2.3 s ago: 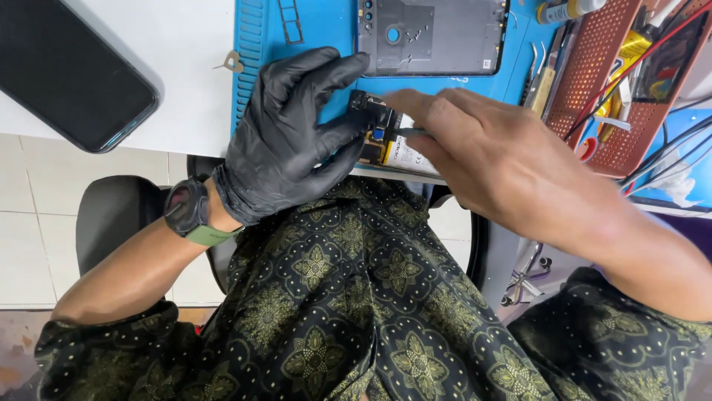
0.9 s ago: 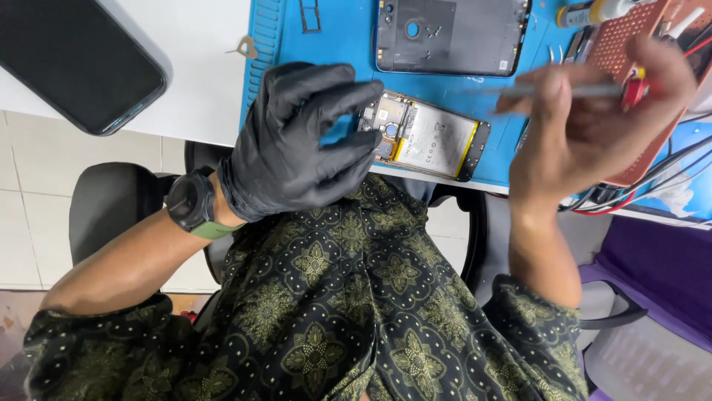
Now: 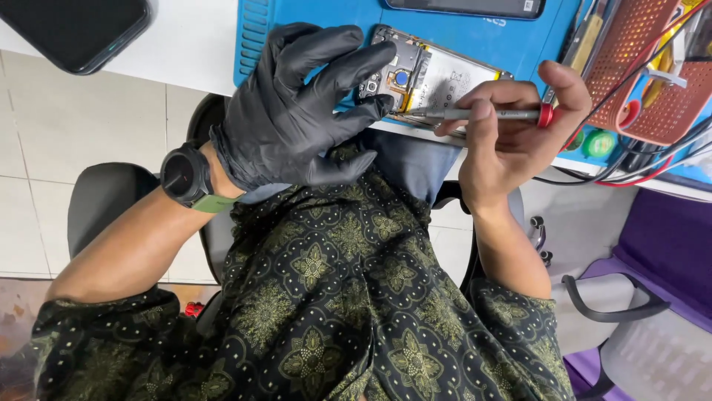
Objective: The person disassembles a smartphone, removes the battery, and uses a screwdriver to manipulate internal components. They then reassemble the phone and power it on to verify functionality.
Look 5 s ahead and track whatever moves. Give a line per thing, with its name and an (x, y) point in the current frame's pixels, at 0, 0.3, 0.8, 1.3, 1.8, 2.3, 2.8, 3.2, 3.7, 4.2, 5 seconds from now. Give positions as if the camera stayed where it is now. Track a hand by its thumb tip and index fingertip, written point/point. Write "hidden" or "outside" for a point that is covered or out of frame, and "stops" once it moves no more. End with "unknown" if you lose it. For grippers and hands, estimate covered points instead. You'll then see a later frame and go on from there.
gray screwdriver with red cap: (478, 115) (475, 117) (511, 119) (488, 91) (484, 90) (448, 128) (401, 129) (471, 147) (391, 275) (494, 120) (481, 117)
opened smartphone with exposed battery: (434, 84) (430, 85) (433, 87) (430, 84) (429, 82) (429, 83) (422, 74) (429, 81) stops
left hand: (382, 155)/(367, 114) (375, 156)/(367, 113) (372, 151)/(392, 106) (385, 124)/(394, 46) (388, 129)/(376, 107) (382, 124)/(406, 89) (396, 134)/(413, 75) (409, 140)/(408, 83) (396, 117)/(392, 90) (396, 101)/(387, 100) (395, 101)/(387, 95)
right hand: (489, 98)/(539, 79) (490, 102)/(538, 83) (537, 106)/(593, 90) (491, 63)/(545, 51) (483, 62)/(539, 53) (440, 131)/(463, 113) (403, 111)/(425, 101) (504, 124)/(497, 107) (391, 279)/(383, 261) (516, 112)/(560, 82) (491, 111)/(539, 88)

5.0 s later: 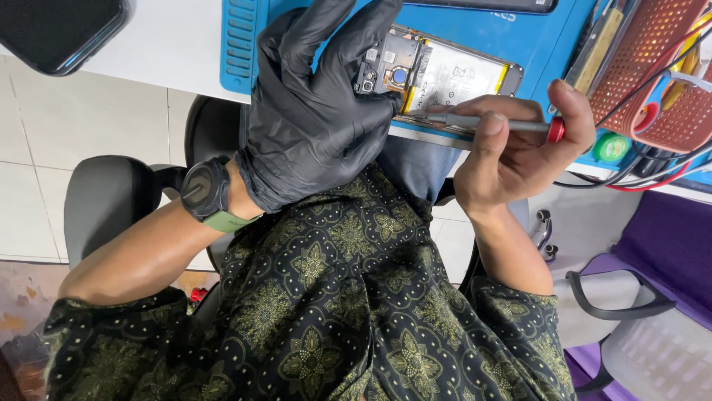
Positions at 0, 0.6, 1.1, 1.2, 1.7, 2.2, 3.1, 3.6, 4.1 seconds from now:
gray screwdriver with red cap: (489, 124) (491, 121) (487, 124) (487, 124) (403, 121) hidden hidden hidden (494, 62)
opened smartphone with exposed battery: (438, 80) (438, 79) (437, 79) (437, 79) (430, 78) (426, 82) stops
left hand: (398, 103)/(389, 97) (393, 106)/(390, 103) (398, 103)/(391, 100) (398, 106)/(389, 102) (380, 98)/(393, 21) (371, 121)/(361, 10) (367, 117)/outside (367, 118)/(362, 2) (370, 82)/(367, 25)
right hand: (500, 117)/(553, 94) (508, 117)/(562, 94) (500, 118)/(553, 95) (499, 120)/(554, 96) (413, 124)/(448, 116) (401, 129)/(423, 120) outside unknown

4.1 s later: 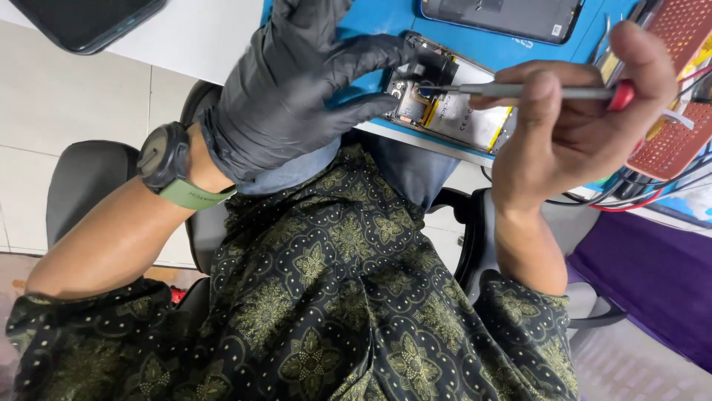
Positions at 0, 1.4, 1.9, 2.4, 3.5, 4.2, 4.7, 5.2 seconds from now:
gray screwdriver with red cap: (530, 91) (527, 93) (507, 106) (500, 111) (443, 150) (408, 138) (459, 152) hidden
opened smartphone with exposed battery: (449, 102) (453, 94) (453, 92) (452, 93) (452, 93) (442, 84) (459, 100) (459, 100)
left hand: (400, 96)/(407, 45) (387, 114)/(397, 38) (419, 110)/(420, 77) (378, 75)/(358, 83) (376, 68)/(346, 63) (414, 129)/(416, 27) (411, 125)/(426, 4) (403, 97)/outside
right hand: (555, 73)/(615, 42) (555, 72)/(597, 52) (535, 89)/(583, 65) (521, 87)/(554, 70) (440, 155)/(433, 137) (434, 141)/(433, 111) (458, 145)/(459, 109) outside

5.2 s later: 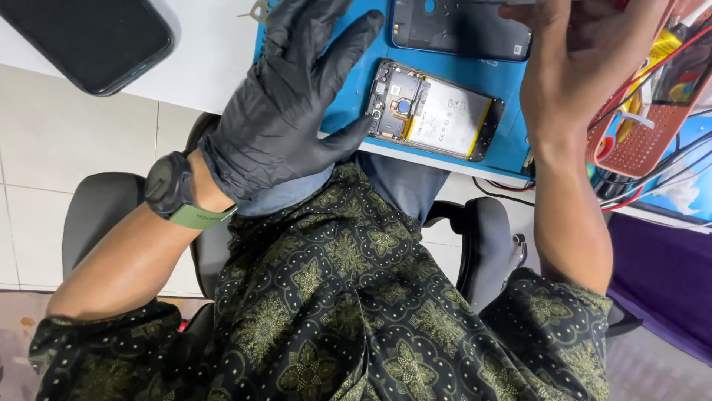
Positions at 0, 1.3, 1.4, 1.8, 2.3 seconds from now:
gray screwdriver with red cap: hidden (475, 53) (474, 56) (406, 59) (437, 46)
left hand: (384, 111)/(374, 21) (369, 106)/(383, 37) stops
right hand: outside (483, 36)/(525, 12) (480, 41)/(522, 14) (428, 53)/outside (449, 56)/(434, 20)

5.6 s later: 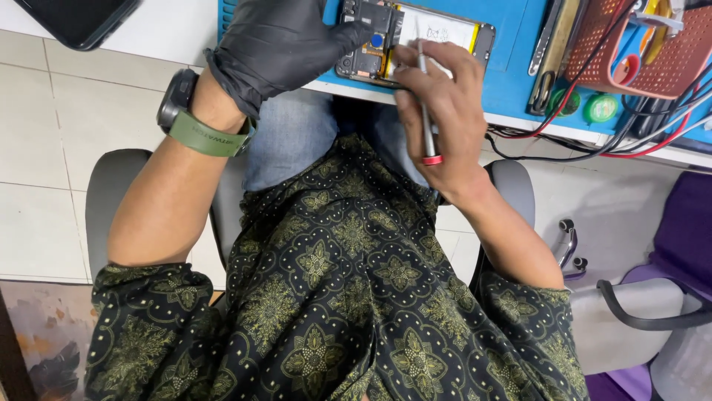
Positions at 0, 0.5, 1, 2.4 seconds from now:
gray screwdriver with red cap: (425, 98) (409, 101) (396, 106) (438, 93)
right hand: (400, 92)/(400, 78) (390, 93)/(387, 83) (373, 99)/(380, 85) (419, 91)/(421, 83)

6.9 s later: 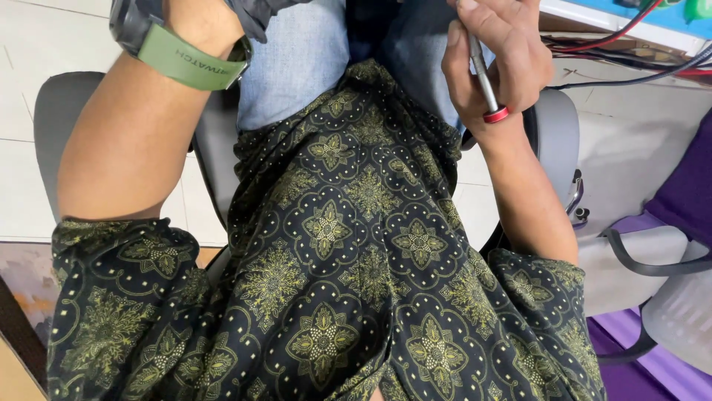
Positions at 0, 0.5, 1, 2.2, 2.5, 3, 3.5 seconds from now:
gray screwdriver with red cap: (478, 58) (475, 54) (507, 74) (507, 61) stops
right hand: (463, 22)/(462, 12) (462, 22)/(463, 11) (480, 19)/(481, 14) (487, 16)/(487, 4) stops

